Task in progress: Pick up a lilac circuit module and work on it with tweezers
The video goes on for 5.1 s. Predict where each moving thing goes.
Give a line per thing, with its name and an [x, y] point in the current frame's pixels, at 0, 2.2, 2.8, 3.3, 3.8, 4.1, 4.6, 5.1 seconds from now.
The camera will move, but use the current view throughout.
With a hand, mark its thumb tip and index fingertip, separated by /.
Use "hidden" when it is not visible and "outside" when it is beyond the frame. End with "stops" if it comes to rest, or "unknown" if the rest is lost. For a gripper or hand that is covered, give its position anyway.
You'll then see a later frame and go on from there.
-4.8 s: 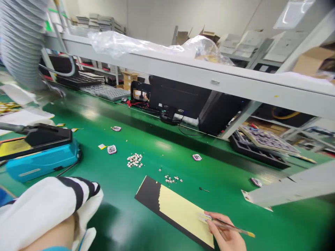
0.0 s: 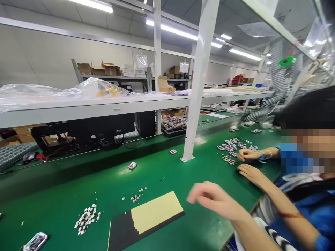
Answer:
metal tweezers with yellow end: hidden hidden hidden hidden [166, 187] [165, 195] [158, 196] [158, 180]
lilac circuit module: [132, 166] [132, 166] [132, 166] [132, 166] [132, 166] [132, 166] [116, 172] [123, 176]

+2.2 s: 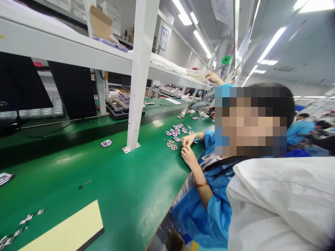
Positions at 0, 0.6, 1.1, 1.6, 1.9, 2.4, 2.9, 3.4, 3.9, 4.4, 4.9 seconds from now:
metal tweezers with yellow end: hidden hidden hidden [61, 220] [59, 232] [42, 240] [46, 211] [33, 235] outside [24, 248] [21, 245]
lilac circuit module: [5, 179] [5, 179] [5, 179] [5, 179] [5, 179] outside outside outside outside outside outside

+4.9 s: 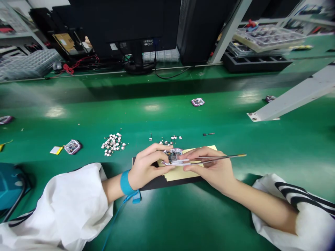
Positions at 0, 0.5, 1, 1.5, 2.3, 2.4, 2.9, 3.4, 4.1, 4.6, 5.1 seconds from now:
metal tweezers with yellow end: [210, 159] [211, 158] [213, 162] [213, 163] [218, 170] [220, 173] [216, 177] [218, 179] [222, 185] [222, 187] [218, 179]
lilac circuit module: [173, 156] [174, 157] [174, 158] [174, 158] [173, 162] [173, 162] [174, 163] [174, 165] [174, 165] [174, 166] [173, 160]
left hand: [175, 166]/[168, 164] [175, 169]/[170, 166] [175, 170]/[171, 168] [175, 170]/[170, 168] [176, 175]/[171, 166] [176, 175]/[170, 166] [176, 176]/[171, 167] [178, 178]/[172, 164] [177, 178]/[173, 165] [177, 179]/[173, 167] [176, 173]/[172, 165]
right hand: [183, 168]/[189, 161] [183, 167]/[191, 159] [183, 165]/[190, 161] [184, 168]/[190, 163] [186, 173]/[195, 170] [186, 175]/[195, 173] [186, 177]/[190, 174] [187, 178]/[191, 176] [187, 182]/[192, 183] [185, 181]/[188, 181] [182, 175]/[189, 175]

